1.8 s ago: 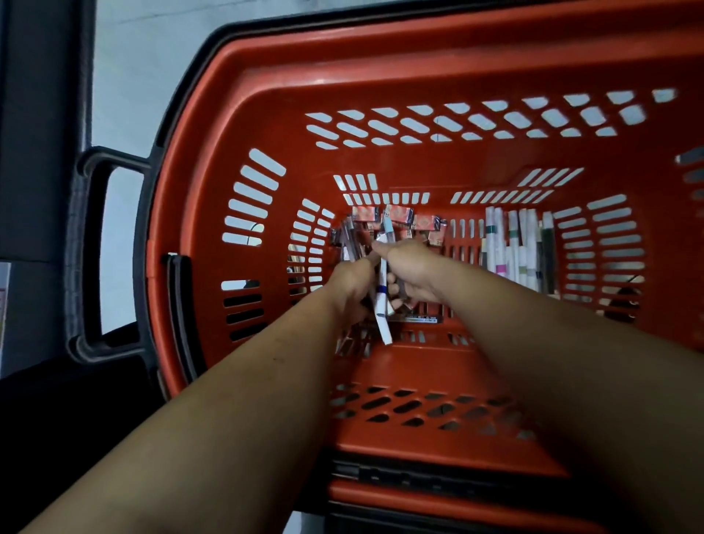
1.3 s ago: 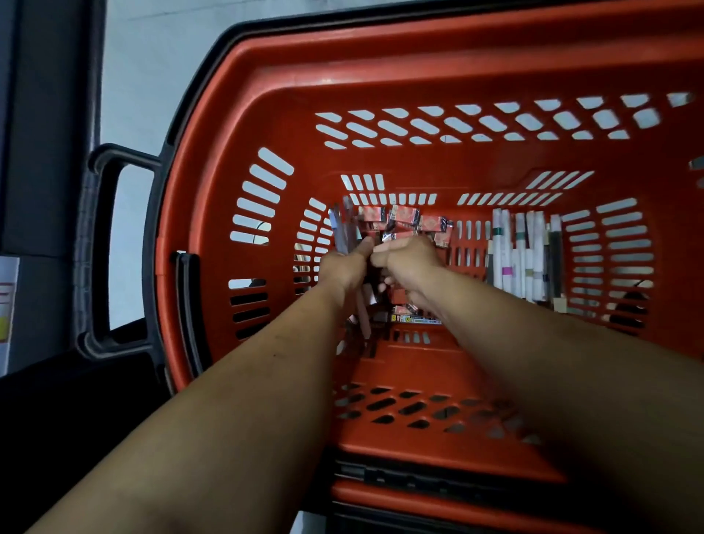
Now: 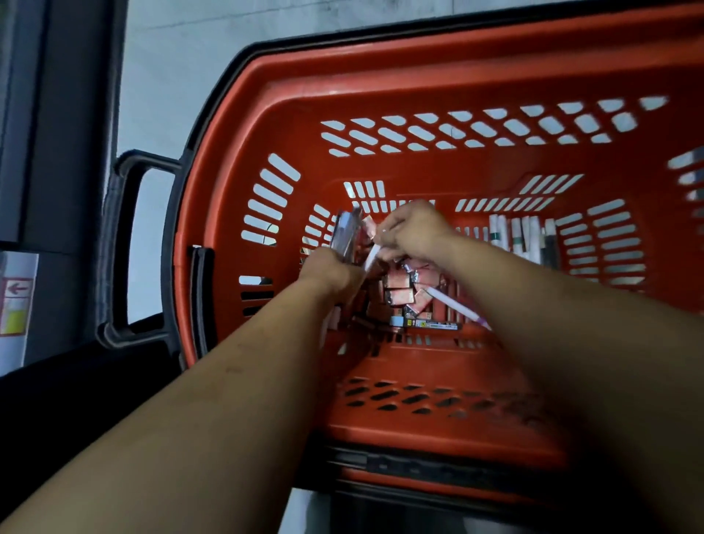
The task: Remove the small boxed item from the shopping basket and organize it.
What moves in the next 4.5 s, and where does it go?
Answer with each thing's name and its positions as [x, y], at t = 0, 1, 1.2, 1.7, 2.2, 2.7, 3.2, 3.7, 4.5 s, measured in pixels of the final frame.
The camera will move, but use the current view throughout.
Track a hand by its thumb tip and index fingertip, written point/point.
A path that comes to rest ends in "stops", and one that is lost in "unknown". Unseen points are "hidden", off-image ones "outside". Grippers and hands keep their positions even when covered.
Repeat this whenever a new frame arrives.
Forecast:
bunch of pens and lead tubes: [341, 253] [362, 265] [385, 281] [478, 295] [499, 287] [502, 275] [500, 293] [483, 302] [496, 276]
white marker with blue band: [367, 264] [382, 303] [384, 310] [478, 327] [501, 321] [503, 325] [504, 328] [504, 328] hidden
white marker with purple band: [456, 307] [437, 338] [481, 332] [557, 297] [554, 291] hidden hidden hidden hidden
white marker with green band: hidden hidden hidden hidden [512, 309] [495, 319] [479, 327] [458, 327] [470, 340]
left hand: [361, 269]/[350, 270] [378, 277]/[367, 272] [405, 288]/[402, 292] [491, 312]/[492, 317] [506, 310]/[518, 304] [484, 351]/[489, 324] [438, 328]/[441, 310] [362, 288]/[365, 287] [445, 340]/[449, 325]
right hand: [380, 242]/[379, 239] [431, 338]/[425, 326] [473, 335]/[470, 333] [553, 296]/[553, 299] [551, 273]/[562, 280] [459, 282]/[454, 280] [482, 254]/[481, 259] [480, 276]/[474, 247] [475, 316]/[469, 317]

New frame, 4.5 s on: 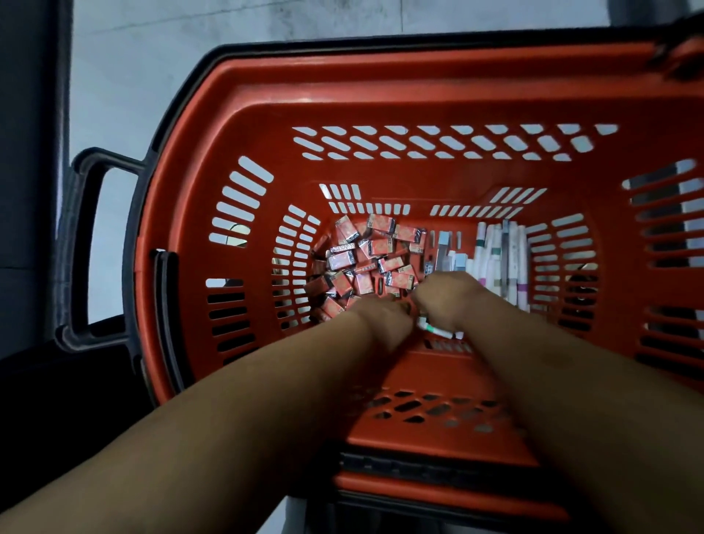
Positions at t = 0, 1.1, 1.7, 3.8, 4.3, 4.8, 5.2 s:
bunch of pens and lead tubes: [451, 264] [451, 284] [440, 276] stops
white marker with green band: [431, 327] [469, 291] hidden hidden hidden hidden hidden
handful of small red boxed erasers: [366, 255] [366, 255] [370, 245] [346, 250] [347, 245] [357, 233] [358, 228]
left hand: [406, 328]/[411, 314] [427, 302]/[433, 285] [406, 302]/[405, 277] [316, 321]/[310, 319] [325, 297]/[316, 285] [366, 283]/[334, 216] [372, 286]/[334, 216]
right hand: [433, 304]/[429, 305] [464, 268]/[471, 269] [420, 291]/[411, 282] [345, 276]/[355, 283] [381, 245]/[374, 246] [361, 259]/[362, 213] [365, 255]/[376, 226]

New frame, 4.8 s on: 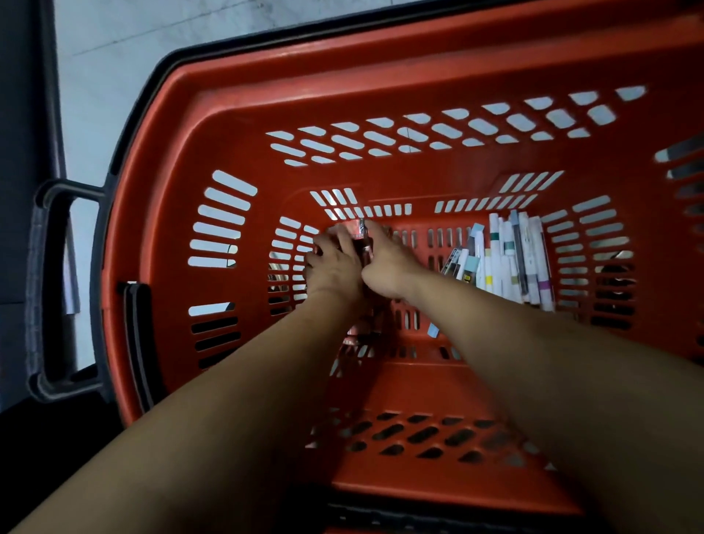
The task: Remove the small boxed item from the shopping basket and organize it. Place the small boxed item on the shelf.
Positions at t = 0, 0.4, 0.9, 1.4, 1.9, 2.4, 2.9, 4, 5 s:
handful of small red boxed erasers: [357, 248] [364, 245] [365, 246] [363, 244] [351, 240] [341, 217] hidden hidden hidden
left hand: [376, 292]/[335, 223] [383, 295]/[335, 222] [383, 267]/[338, 220] [367, 264]/[342, 225] [362, 255]/[344, 225] [354, 242]/[340, 183] unknown
right hand: [368, 268]/[365, 217] [372, 262]/[382, 229] [377, 264]/[366, 229] [371, 252]/[377, 231] [339, 252]/[363, 220] [316, 176]/[311, 199] unknown

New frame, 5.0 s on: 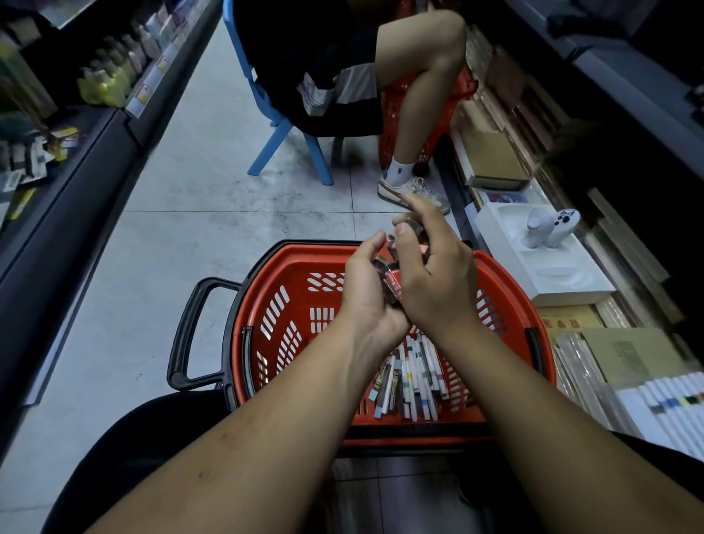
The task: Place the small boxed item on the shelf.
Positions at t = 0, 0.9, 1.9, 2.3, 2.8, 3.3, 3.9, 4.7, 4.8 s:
red shopping basket: [387, 344] [387, 344] [387, 344] [387, 344] [387, 344] [394, 340] [399, 306] [599, 513] [599, 513]
handful of small red boxed erasers: [396, 270] [389, 269] [390, 243] [348, 240] [355, 304] [359, 310] [368, 297] outside outside
small red boxed eraser: hidden hidden [389, 208] [341, 203] [353, 266] [360, 273] [373, 257] outside outside
left hand: [391, 234]/[423, 237] [386, 205]/[423, 210] [375, 192]/[417, 214] [329, 194]/[377, 213] [343, 255]/[391, 272] [352, 266]/[395, 283] [363, 250]/[409, 267] outside outside
right hand: [408, 224]/[403, 200] [395, 210]/[387, 201] [438, 188]/[427, 177] [420, 232]/[425, 208] [393, 341]/[391, 302] [370, 453]/[392, 417] [376, 378]/[382, 337] outside outside

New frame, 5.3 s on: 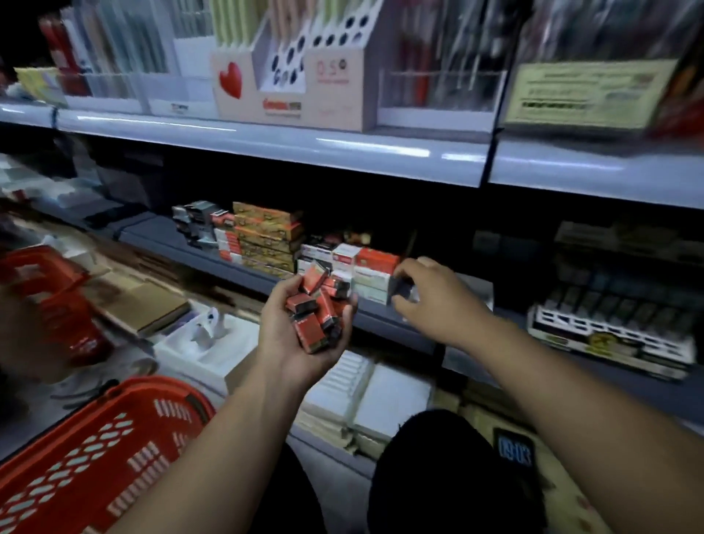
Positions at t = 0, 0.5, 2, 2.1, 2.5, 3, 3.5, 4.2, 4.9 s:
handful of small red boxed erasers: [317, 306] [394, 300] [403, 303] [402, 304] [397, 305] [389, 309] stops
small red boxed eraser: [315, 276] [393, 274] [450, 294] [446, 295] [431, 293] stops
small red boxed eraser: hidden [411, 286] [418, 286] [415, 287] [411, 287] [404, 292] [410, 290] [454, 302] [450, 295]
open red and white display box: [462, 297] [460, 301] [466, 317] stops
left hand: [310, 274]/[343, 282] [392, 271]/[415, 279] [406, 275]/[423, 283] [405, 274]/[419, 280] [399, 275]/[420, 283] [391, 280]/[414, 290] [397, 277]/[411, 288] [396, 279]/[408, 279] [394, 281]/[406, 281]
right hand: [394, 297]/[396, 282] [454, 318]/[472, 342] [461, 293]/[460, 295] [457, 295]/[459, 295] [436, 301]/[437, 304] [430, 293]/[426, 293] [411, 299]/[411, 287] [457, 289]/[458, 285] [452, 298]/[449, 289]

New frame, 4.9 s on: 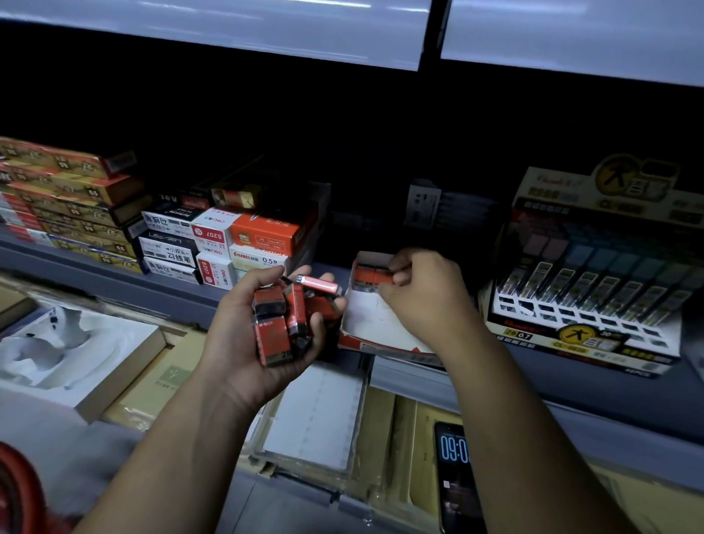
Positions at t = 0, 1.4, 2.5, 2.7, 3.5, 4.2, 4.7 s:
handful of small red boxed erasers: [288, 317] [291, 313] [307, 307] [305, 309] [295, 304] [288, 305] [301, 307]
small red boxed eraser: [317, 284] [404, 285] hidden hidden hidden [406, 282] [406, 282]
small red boxed eraser: [321, 308] [327, 300] [338, 294] [336, 292] [387, 253] [423, 284] [423, 284]
open red and white display box: [396, 309] [396, 309] [396, 309] [396, 309] [396, 309] [404, 307] [412, 305]
left hand: [294, 268]/[318, 264] [293, 265]/[317, 266] [311, 254]/[331, 259] [312, 254]/[335, 259] [319, 265]/[338, 263] [310, 266]/[327, 264] [323, 267]/[339, 265]
right hand: [387, 283]/[383, 270] [409, 307]/[421, 303] [356, 286]/[354, 279] [344, 296]/[352, 300] [393, 251]/[400, 264] [449, 288]/[441, 297] [467, 269]/[470, 270]

